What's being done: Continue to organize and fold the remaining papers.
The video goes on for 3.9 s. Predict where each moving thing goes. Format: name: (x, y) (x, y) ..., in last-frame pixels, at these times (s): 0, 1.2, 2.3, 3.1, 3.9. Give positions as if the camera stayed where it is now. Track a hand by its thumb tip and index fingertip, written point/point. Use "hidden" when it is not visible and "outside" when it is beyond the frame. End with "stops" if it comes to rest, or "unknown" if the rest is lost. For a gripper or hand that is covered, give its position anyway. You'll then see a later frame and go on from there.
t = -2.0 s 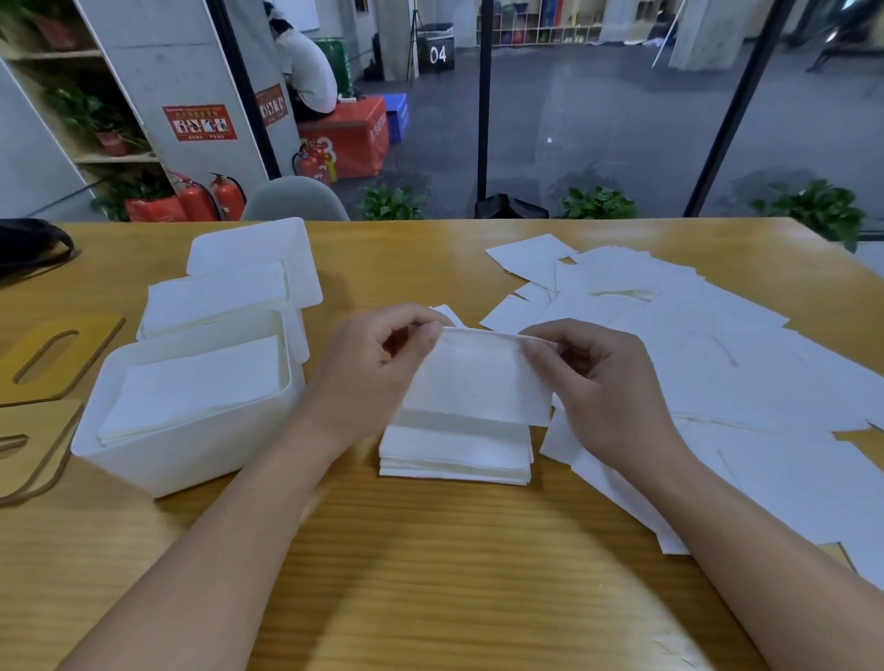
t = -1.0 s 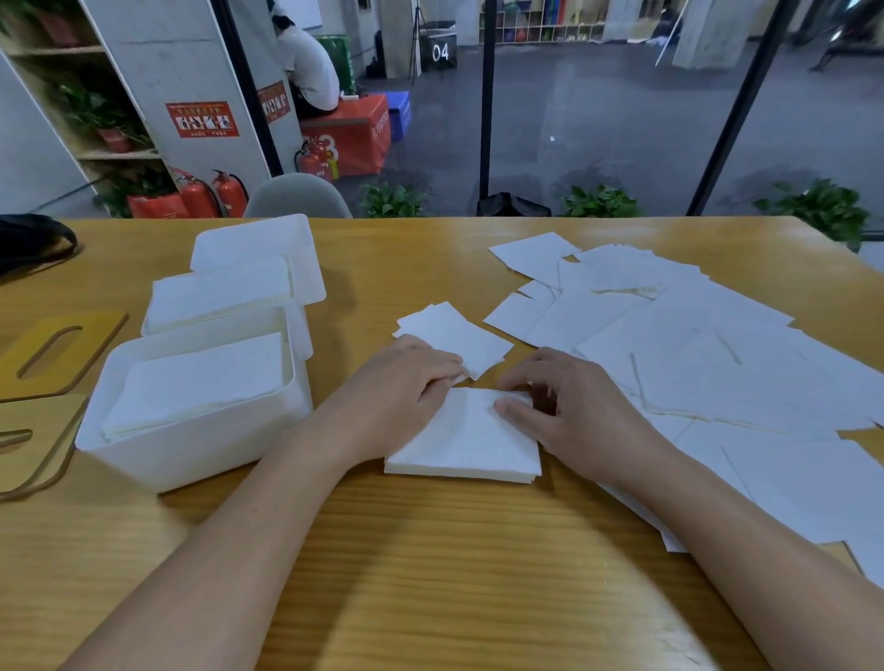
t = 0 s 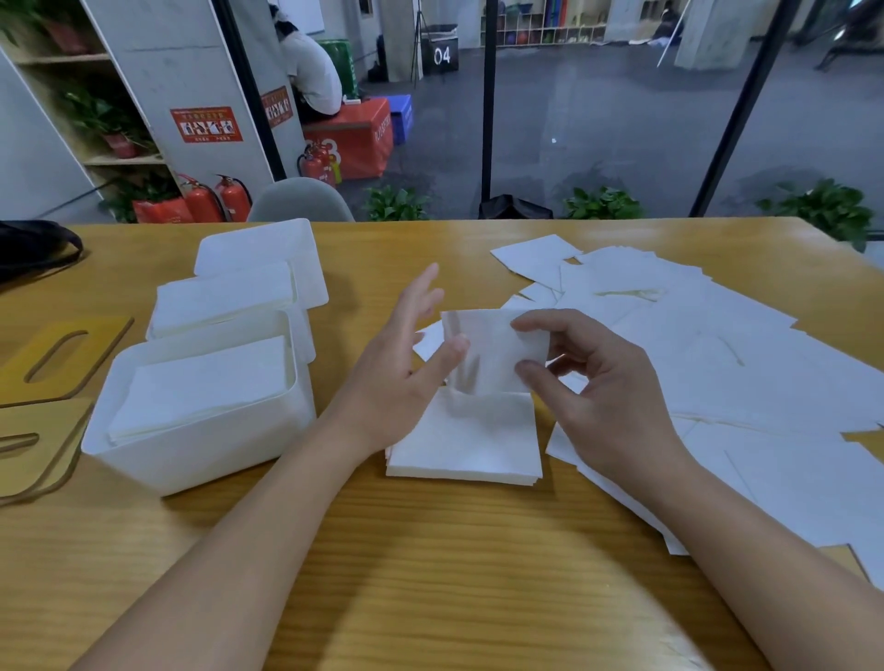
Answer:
stack of folded white tissues: (464, 439) (464, 439) (464, 439) (464, 443) (461, 493)
white tissue sheet: (495, 351) (461, 429) (459, 440) hidden hidden
white tissue sheet: (430, 342) (430, 342) (481, 365) (463, 435) hidden
left hand: (469, 338)/(439, 267) (427, 388)/(432, 390) (435, 320)/(429, 283) (458, 418)/(441, 360) (429, 435)/(399, 363)
right hand: (526, 366)/(521, 328) (507, 398)/(511, 383) (543, 347)/(545, 334) (482, 431)/(497, 369) (509, 446)/(508, 408)

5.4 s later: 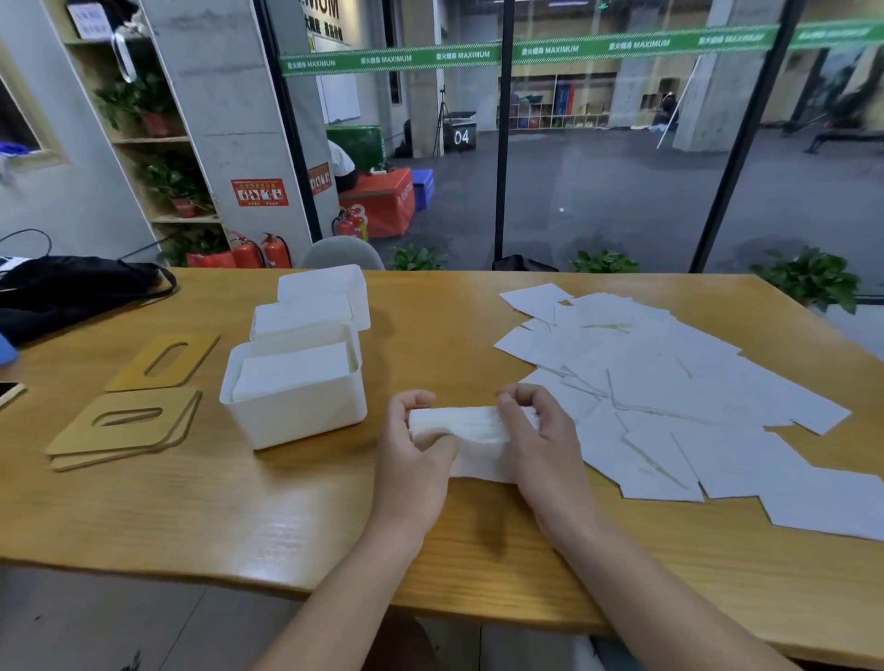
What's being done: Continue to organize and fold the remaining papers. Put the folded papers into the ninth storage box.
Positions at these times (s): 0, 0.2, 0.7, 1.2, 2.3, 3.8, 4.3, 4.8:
stack of folded white tissues: (474, 440) (473, 443) (468, 442) (480, 447) (280, 351) (313, 358) (338, 335) (338, 335)
empty white plastic box: (325, 288) (325, 288) (325, 288) (325, 288) (325, 288) (325, 288) (323, 284) (397, 299)
left hand: (448, 447)/(440, 402) (450, 448)/(439, 395) (432, 437)/(426, 389) (440, 436)/(423, 385) (237, 350)/(256, 332) (292, 345)/(294, 313) (313, 347)/(296, 314) (313, 348)/(299, 315)
right hand: (508, 395)/(499, 397) (511, 393)/(491, 398) (482, 463)/(498, 402) (511, 433)/(512, 423) (338, 345)/(325, 328) (368, 321)/(368, 298) (357, 292)/(355, 287) (423, 284)/(428, 291)

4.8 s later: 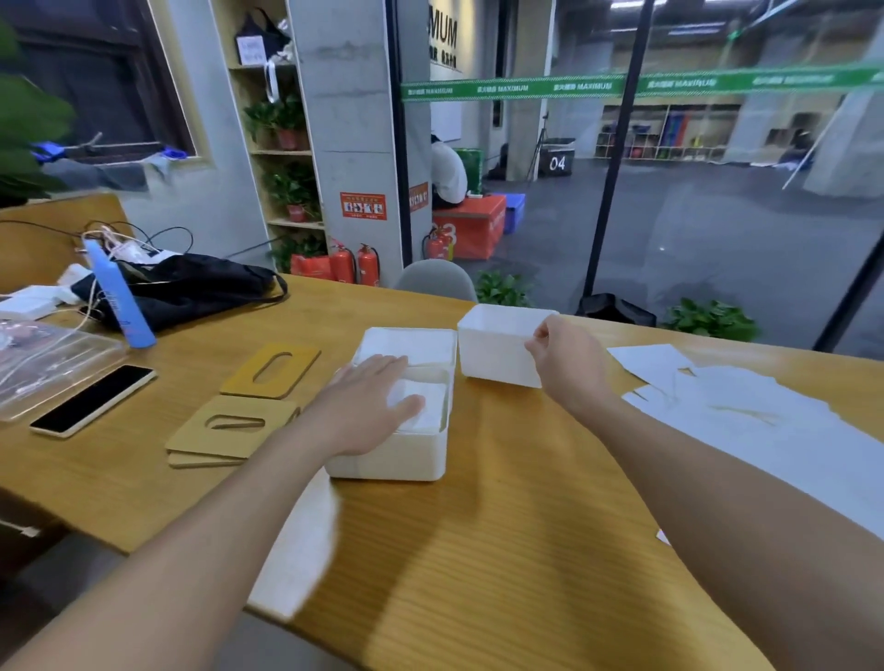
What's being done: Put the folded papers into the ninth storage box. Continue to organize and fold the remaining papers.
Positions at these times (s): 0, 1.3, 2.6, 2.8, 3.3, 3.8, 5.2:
empty white plastic box: (503, 344) (499, 460) stops
white plastic box with tissues: (395, 437) (456, 380) (449, 380) stops
white plastic box with tissues: (409, 349) (460, 321) stops
left hand: (419, 392)/(406, 352) (467, 340)/(468, 348) (760, 557)/(745, 520) (755, 544)/(744, 509) (755, 529)/(744, 489) outside/(879, 612) (762, 645)/(769, 610)
right hand: (537, 335)/(542, 344) (553, 493)/(565, 473) (795, 586)/(791, 538) (840, 622)/(855, 562) outside outside outside

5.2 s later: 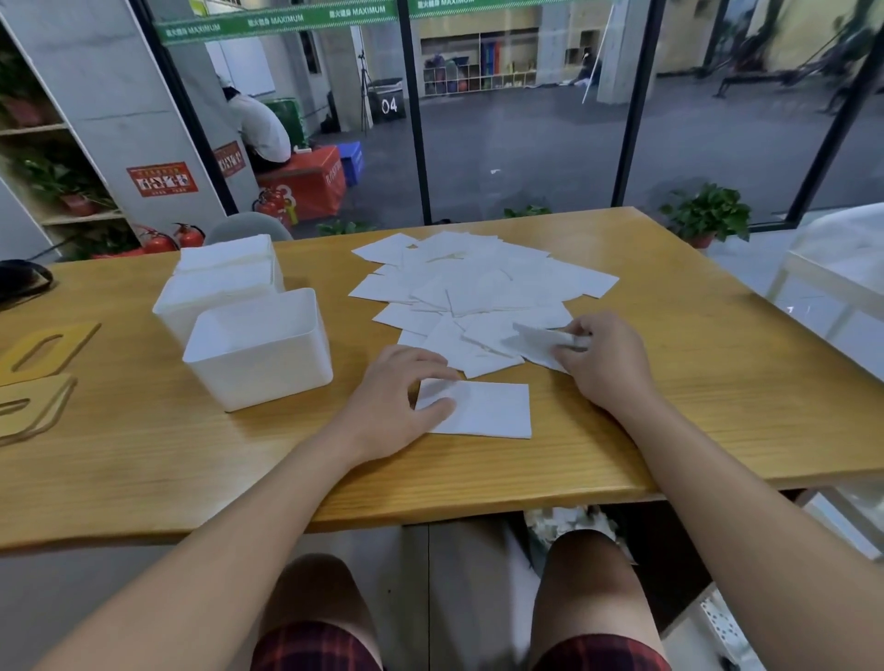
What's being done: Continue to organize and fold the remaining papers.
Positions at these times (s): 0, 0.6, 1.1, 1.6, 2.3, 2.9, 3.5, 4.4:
white tissue sheet: (543, 346) (487, 353) (471, 405) (470, 409) (434, 399) (434, 399) (434, 399) hidden
white tissue sheet: hidden hidden hidden (471, 357) (427, 349) (421, 337) (434, 339) (439, 398)
left hand: (454, 396)/(461, 375) (451, 316)/(442, 338) (436, 369)/(439, 358) (446, 379)/(444, 374) (416, 344)/(425, 344) (436, 342)/(433, 336) (407, 300)/(408, 286) (433, 376)/(431, 367)
right hand: (562, 347)/(565, 351) (508, 342)/(511, 341) (507, 382)/(515, 361) (506, 394)/(513, 378) (447, 355)/(451, 362) (434, 330)/(440, 335) (448, 310)/(446, 316) (474, 367)/(474, 361)

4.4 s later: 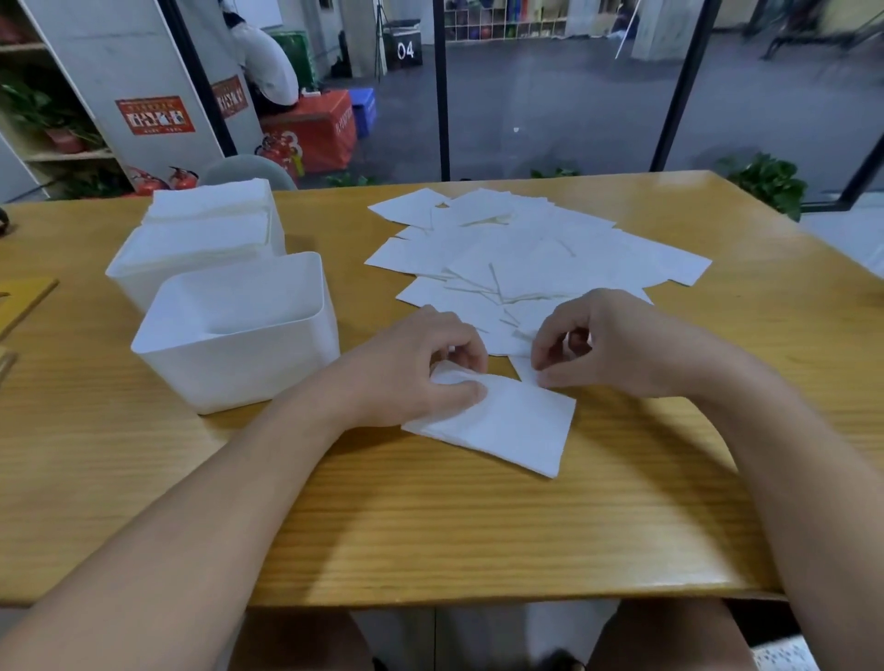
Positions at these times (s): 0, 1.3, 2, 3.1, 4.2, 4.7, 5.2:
white tissue sheet: (526, 362) (495, 273) (491, 390) (489, 420) (489, 420) hidden hidden
white tissue sheet: hidden hidden hidden (481, 349) (499, 321) (490, 400) (494, 419)
left hand: (486, 387)/(482, 373) (451, 266)/(458, 268) (442, 343)/(456, 335) (452, 337)/(460, 327) (484, 313)/(485, 265) (468, 338)/(472, 329) (484, 393)/(472, 373)
right hand: (541, 377)/(543, 369) (529, 299)/(522, 305) (528, 367)/(529, 357) (519, 354)/(520, 360) (527, 296)/(503, 286) (546, 374)/(511, 338) (526, 364)/(530, 355)

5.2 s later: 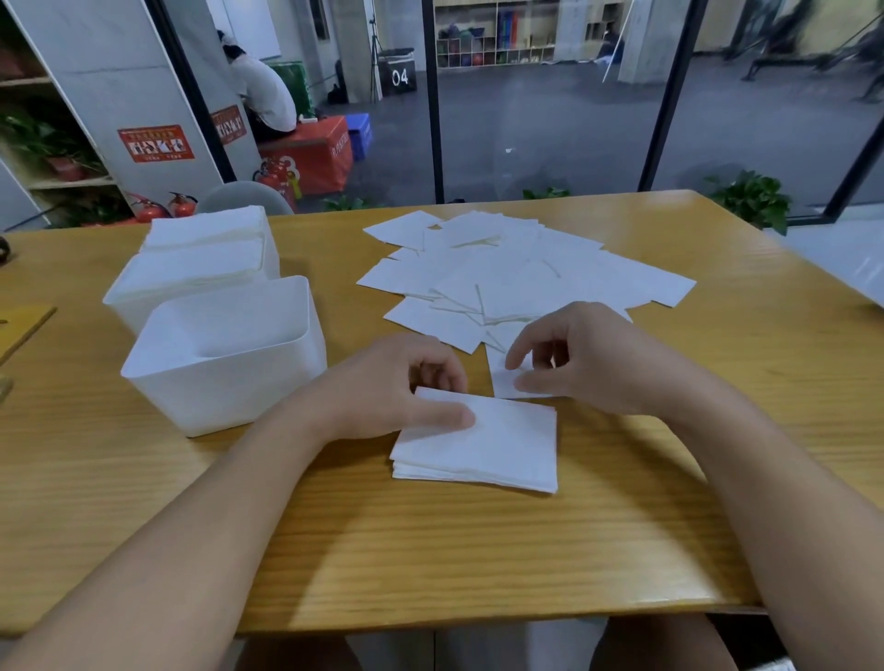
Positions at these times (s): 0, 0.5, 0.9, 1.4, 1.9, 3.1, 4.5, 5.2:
white tissue sheet: (514, 374) (495, 344) (463, 352) (442, 345) (474, 390) (479, 443) hidden hidden
white tissue sheet: hidden hidden hidden (519, 363) hidden (497, 350) (482, 439) (486, 441)
left hand: (472, 412)/(461, 392) (477, 365)/(493, 339) (453, 308)/(438, 329) (438, 311)/(444, 279) (454, 330)/(455, 313) (464, 355)/(474, 356) (449, 388)/(461, 372) (484, 424)/(470, 400)
right hand: (513, 382)/(517, 374) (501, 360)/(505, 363) (503, 358)/(505, 356) (513, 331)/(502, 319) (508, 360)/(501, 348) (521, 373)/(528, 381) (515, 397)/(522, 389) (495, 374)/(499, 372)

